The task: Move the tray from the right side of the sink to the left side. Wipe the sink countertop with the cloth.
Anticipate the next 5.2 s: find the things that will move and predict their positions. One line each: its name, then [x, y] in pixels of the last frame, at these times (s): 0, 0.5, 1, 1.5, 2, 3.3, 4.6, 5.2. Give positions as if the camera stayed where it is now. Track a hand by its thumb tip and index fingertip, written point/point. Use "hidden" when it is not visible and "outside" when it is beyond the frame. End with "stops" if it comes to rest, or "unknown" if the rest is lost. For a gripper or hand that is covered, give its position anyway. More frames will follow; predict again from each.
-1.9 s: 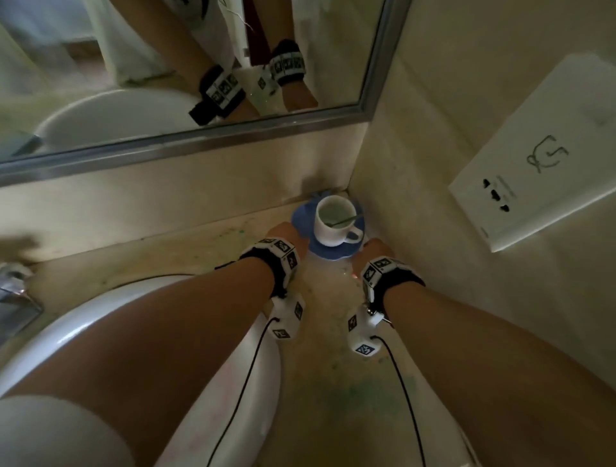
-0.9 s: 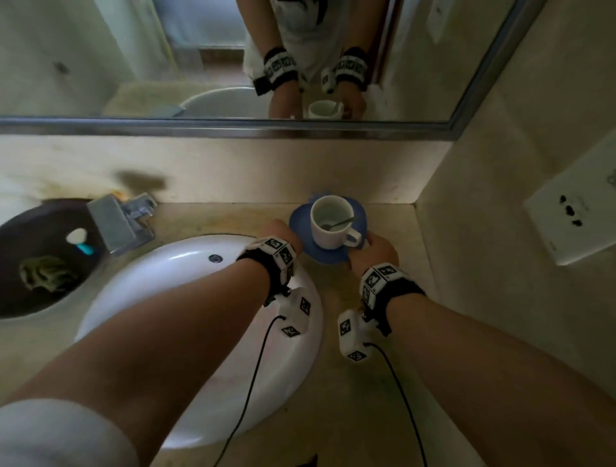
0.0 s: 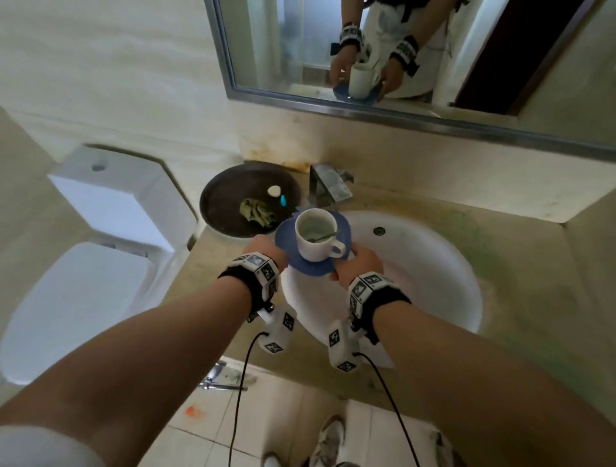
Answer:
blue saucer-shaped tray: [312, 248] [254, 197] [241, 178] [245, 185] stops
white mug with spoon: [317, 235] [255, 182] [240, 164] [243, 173] stops
dark green cloth: [257, 212] [257, 212] [257, 212] [257, 212] [257, 212] [232, 270] [210, 266] [232, 311]
left hand: [284, 255]/[280, 258] [230, 207]/[225, 212] [216, 182]/[214, 184] [223, 188]/[220, 190] [235, 187]/[229, 191] [212, 269]/[217, 265] [215, 283]/[231, 259] [227, 313]/[239, 283]
right hand: [333, 260]/[331, 261] [275, 207]/[276, 204] [256, 187]/[258, 184] [240, 197]/[263, 184] [244, 203]/[259, 201] [236, 254]/[221, 240] [286, 284]/[300, 251] [284, 286]/[298, 252]

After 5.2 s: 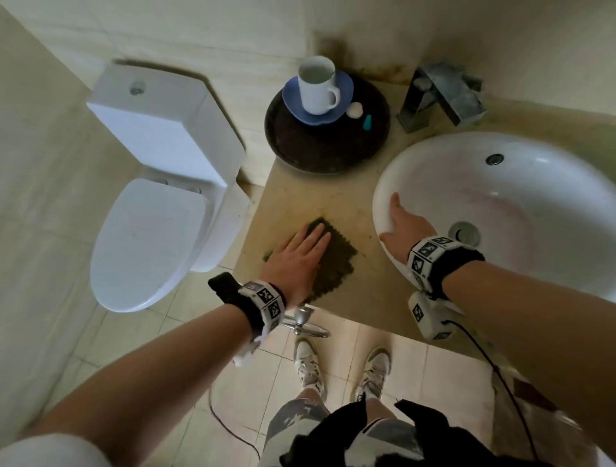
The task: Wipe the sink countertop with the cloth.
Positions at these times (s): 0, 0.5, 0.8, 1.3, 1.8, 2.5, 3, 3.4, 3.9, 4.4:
dark green cloth: [318, 258] [268, 240] [292, 228] [350, 273] [260, 261] [370, 283] [284, 223] [358, 273] [281, 267] [329, 217]
left hand: [320, 263]/[331, 230] [287, 249]/[284, 218] [314, 235]/[311, 205] [367, 297]/[382, 265] [274, 277]/[275, 245] [394, 309]/[397, 274] [307, 229]/[297, 201] [381, 296]/[386, 261] [306, 279]/[297, 246] [346, 228]/[352, 198]

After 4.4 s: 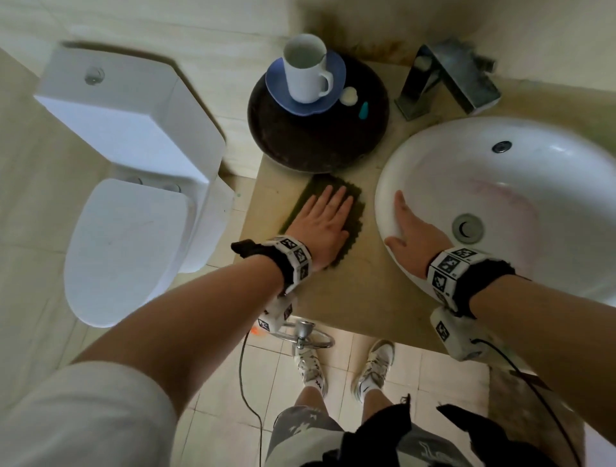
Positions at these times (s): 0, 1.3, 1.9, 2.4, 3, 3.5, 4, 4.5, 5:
dark green cloth: [325, 216] [325, 213] [278, 261] [399, 306] [421, 315] [599, 376] [516, 354] outside outside
left hand: [348, 232]/[351, 198] [349, 224]/[346, 190] [304, 270]/[293, 235] [428, 323]/[410, 282] [381, 296]/[378, 259] [400, 318]/[412, 277] [448, 335]/[474, 304] [540, 367]/[580, 336] [597, 377]/[574, 338]
right hand: [388, 237]/[400, 190] [387, 236]/[400, 190] [388, 233]/[402, 190] [452, 283]/[454, 244] [380, 328]/[381, 287] [563, 380]/[573, 339] [481, 362]/[480, 324] [562, 347]/[597, 318] outside

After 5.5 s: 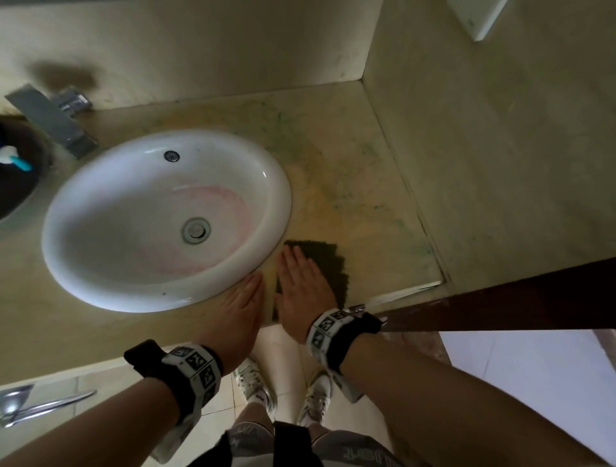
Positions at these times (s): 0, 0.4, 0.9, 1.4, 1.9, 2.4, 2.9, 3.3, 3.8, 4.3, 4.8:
dark green cloth: [314, 275] [365, 267] [364, 218] [428, 272] [405, 245] [349, 274] [370, 252] [350, 258] [385, 254] [393, 265] [321, 274]
left hand: [259, 310]/[257, 280] [280, 295]/[281, 258] [280, 297]/[280, 269] [286, 288]/[283, 261] [284, 289]/[285, 258] [284, 291]/[284, 260] [285, 290]/[285, 257] [286, 290]/[285, 257] [286, 291]/[284, 257] [286, 294]/[285, 259] [282, 285]/[284, 253]
right hand: [276, 289]/[284, 252] [333, 277]/[341, 245] [335, 220]/[349, 193] [411, 277]/[423, 247] [413, 248]/[400, 222] [336, 300]/[332, 264] [336, 271]/[353, 235] [353, 275]/[350, 242] [373, 274]/[391, 241] [371, 284]/[388, 260] [309, 296]/[299, 265]

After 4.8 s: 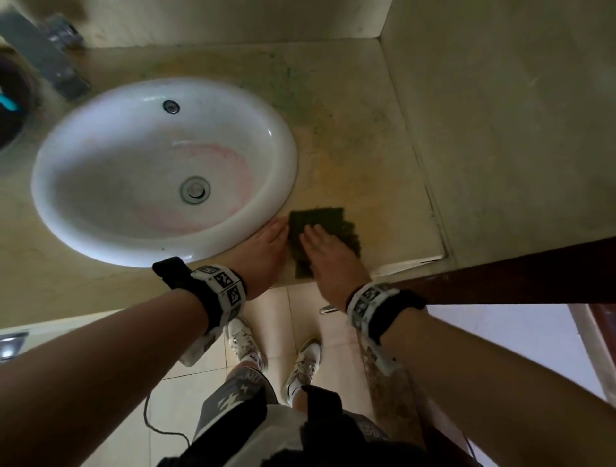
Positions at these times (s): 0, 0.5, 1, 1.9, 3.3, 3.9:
dark green cloth: [323, 241] [330, 265] [326, 255] [332, 236] [375, 230] [394, 221]
left hand: [284, 249]/[288, 217] [286, 244]/[289, 218] [297, 247]/[304, 218] [315, 215]/[318, 215] [312, 252]/[307, 201] [324, 202]/[322, 150]
right hand: [311, 262]/[302, 230] [339, 248]/[330, 254] [338, 257]/[339, 236] [352, 240]/[343, 219] [370, 245]/[389, 208] [374, 222]/[409, 202]

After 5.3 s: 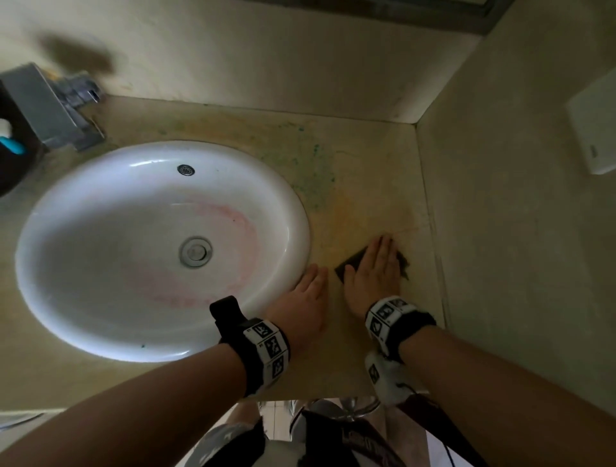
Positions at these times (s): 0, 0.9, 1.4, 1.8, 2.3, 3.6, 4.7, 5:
dark green cloth: [372, 265] [353, 240] [373, 252] [409, 252] [387, 167] [335, 202] [328, 178] [353, 168]
left hand: [320, 316]/[324, 275] [319, 308]/[324, 275] [345, 286]/[341, 238] [339, 292]/[339, 238] [339, 289]/[338, 245] [329, 281]/[331, 256] [327, 257]/[328, 235] [328, 248]/[333, 232]
right hand: [348, 266]/[381, 240] [330, 245]/[354, 214] [348, 277]/[374, 249] [381, 261]/[410, 247] [367, 189]/[382, 163] [333, 220]/[338, 186] [325, 198]/[321, 169] [343, 188]/[352, 159]

